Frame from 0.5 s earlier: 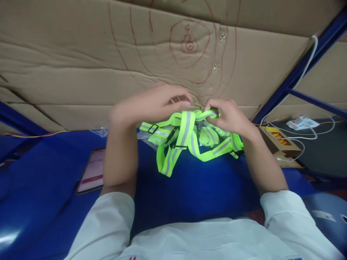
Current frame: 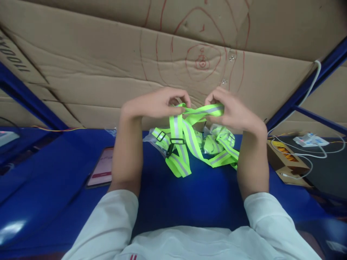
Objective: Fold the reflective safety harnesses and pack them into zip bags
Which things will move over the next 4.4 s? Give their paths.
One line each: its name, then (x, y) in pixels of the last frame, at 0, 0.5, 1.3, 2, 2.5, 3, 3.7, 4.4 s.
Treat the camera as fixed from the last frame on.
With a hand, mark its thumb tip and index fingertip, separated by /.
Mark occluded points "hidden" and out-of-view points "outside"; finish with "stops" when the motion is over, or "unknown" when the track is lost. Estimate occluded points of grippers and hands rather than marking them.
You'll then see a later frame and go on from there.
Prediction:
neon green reflective safety harness: (191, 134) (201, 130) (192, 133) (198, 125) (205, 123) (203, 126) (205, 130) (196, 137)
left hand: (188, 114)/(190, 112) (188, 115)/(190, 104) unknown
right hand: (203, 118)/(207, 111) (229, 82)/(233, 85) (199, 111)/(197, 104) (225, 97)/(223, 90) (259, 68)/(247, 85) (249, 69)/(239, 86) (245, 68)/(236, 88) (221, 119)/(211, 102)

